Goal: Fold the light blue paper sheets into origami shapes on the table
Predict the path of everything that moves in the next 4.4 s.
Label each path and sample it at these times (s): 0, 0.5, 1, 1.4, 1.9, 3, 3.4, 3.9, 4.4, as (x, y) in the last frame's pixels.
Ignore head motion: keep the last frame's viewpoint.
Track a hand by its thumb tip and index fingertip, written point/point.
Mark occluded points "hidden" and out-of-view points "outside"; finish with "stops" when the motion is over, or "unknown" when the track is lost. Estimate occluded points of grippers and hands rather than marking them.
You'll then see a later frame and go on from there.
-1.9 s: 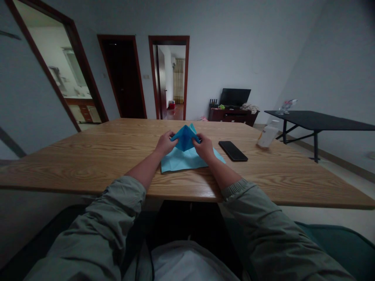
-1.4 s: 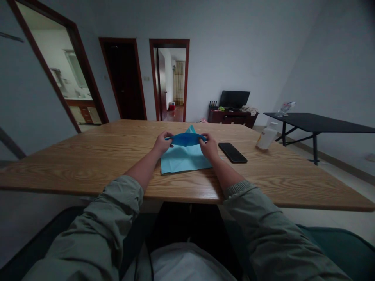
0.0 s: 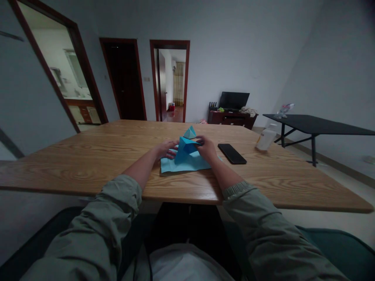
bright blue origami paper: (185, 148) (184, 146) (181, 143) (181, 141) (181, 143) (185, 146) stops
left hand: (179, 142)/(181, 145) (182, 140)/(182, 140) (179, 142)/(179, 138) (179, 141)/(179, 138) (179, 141)/(179, 139) (172, 152)/(175, 145) stops
right hand: (195, 144)/(195, 138) (196, 142)/(194, 138) (196, 144)/(195, 135) (197, 141)/(193, 143) (196, 139)/(194, 142) (200, 152)/(196, 144) (199, 154)/(196, 147) (199, 154)/(196, 147) (200, 154)/(198, 150)

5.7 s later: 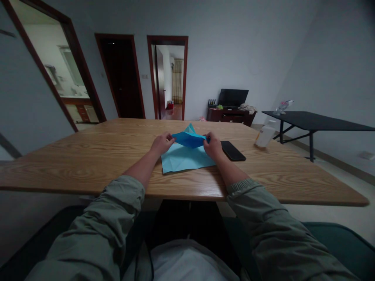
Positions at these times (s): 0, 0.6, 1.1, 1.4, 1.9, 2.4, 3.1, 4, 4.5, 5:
bright blue origami paper: (188, 140) (186, 140) (186, 139) (189, 142) (185, 138) (187, 139) (184, 136) (193, 141) (191, 132) (188, 130)
left hand: (175, 139)/(172, 140) (177, 136)/(174, 136) (179, 138)/(173, 138) (181, 142)/(180, 143) (177, 135)/(176, 138) (185, 152)/(182, 142) (175, 133)/(176, 135) (186, 157)/(185, 149) (183, 143)/(182, 140) (176, 134)/(177, 134)
right hand: (206, 140)/(205, 138) (200, 142)/(202, 142) (200, 143)/(202, 143) (200, 143)/(202, 143) (201, 140)/(203, 141) (196, 139)/(198, 141) (195, 140)/(198, 140) (198, 139)/(197, 137) (202, 136)/(202, 135) (200, 137)/(201, 136)

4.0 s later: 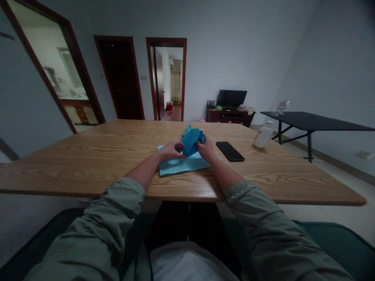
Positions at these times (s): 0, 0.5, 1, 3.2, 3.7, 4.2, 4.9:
bright blue origami paper: (192, 142) (190, 133) (187, 131) (184, 134) (183, 132) (181, 136) (183, 133)
left hand: (185, 158)/(184, 150) (181, 144)/(181, 141) (175, 135)/(175, 135) unknown
right hand: (196, 140)/(195, 137) (200, 136)/(201, 136) (199, 137)/(200, 136) (210, 135)/(212, 136) (209, 136)/(209, 136) (207, 136)/(205, 138) (210, 135)/(208, 137)

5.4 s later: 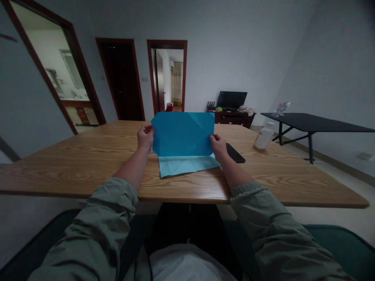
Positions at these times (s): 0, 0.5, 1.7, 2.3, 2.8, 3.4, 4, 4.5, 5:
bright blue origami paper: (183, 134) (185, 135) (185, 140) (186, 157) (184, 157) stops
creased pale blue paper sheet: (186, 164) (186, 164) (186, 164) (186, 164) (186, 164) (186, 164) (181, 173) (184, 171) (185, 172)
left hand: (155, 127)/(152, 127) (164, 132)/(161, 130) (165, 137)/(165, 133) (167, 150)/(162, 147) (167, 151)/(163, 148) (164, 145)/(162, 147) (163, 148)/(162, 147) (162, 148)/(161, 143) (161, 148)/(161, 142)
right hand: (210, 136)/(209, 138) (207, 137)/(205, 136) (209, 138)/(211, 136) (210, 145)/(212, 143) (202, 148)/(203, 145) (200, 154)/(200, 151) (205, 149)/(205, 149) (205, 149)/(207, 149) (206, 149)/(209, 148)

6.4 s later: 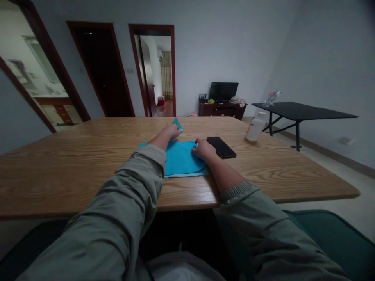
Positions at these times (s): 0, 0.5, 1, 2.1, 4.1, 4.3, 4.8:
small light blue origami shape: (177, 126) (172, 124) (171, 137) (175, 138) (174, 129) (171, 128) (173, 133)
left hand: (181, 134)/(179, 132) (163, 126)/(163, 124) (172, 137)/(172, 132) (176, 145)/(177, 137) (173, 142)/(171, 135) (169, 142)/(168, 137) (167, 146)/(167, 144)

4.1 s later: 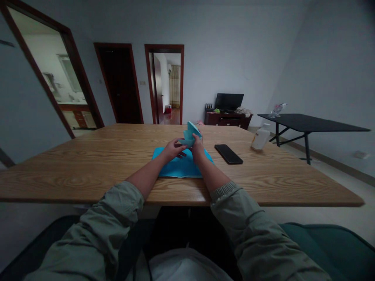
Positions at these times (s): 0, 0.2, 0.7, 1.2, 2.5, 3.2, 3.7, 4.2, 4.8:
small light blue origami shape: (190, 135) (188, 134) (189, 139) (188, 143) (181, 138) (182, 142) (184, 143) (185, 137) (184, 141)
left hand: (188, 147)/(185, 141) (184, 146)/(183, 143) (181, 150)/(181, 148) (182, 147)/(180, 139) (180, 145)/(177, 135) (181, 144)/(180, 134) (183, 147)/(186, 136) (176, 137)/(178, 134) (182, 141)/(182, 140)
right hand: (194, 135)/(196, 130) (194, 135)/(197, 129) (197, 137)/(199, 130) (195, 141)/(195, 140) (194, 143)/(192, 139) (187, 143)/(187, 142) (189, 141)/(188, 144) (193, 139)/(191, 140) (188, 142)/(188, 140)

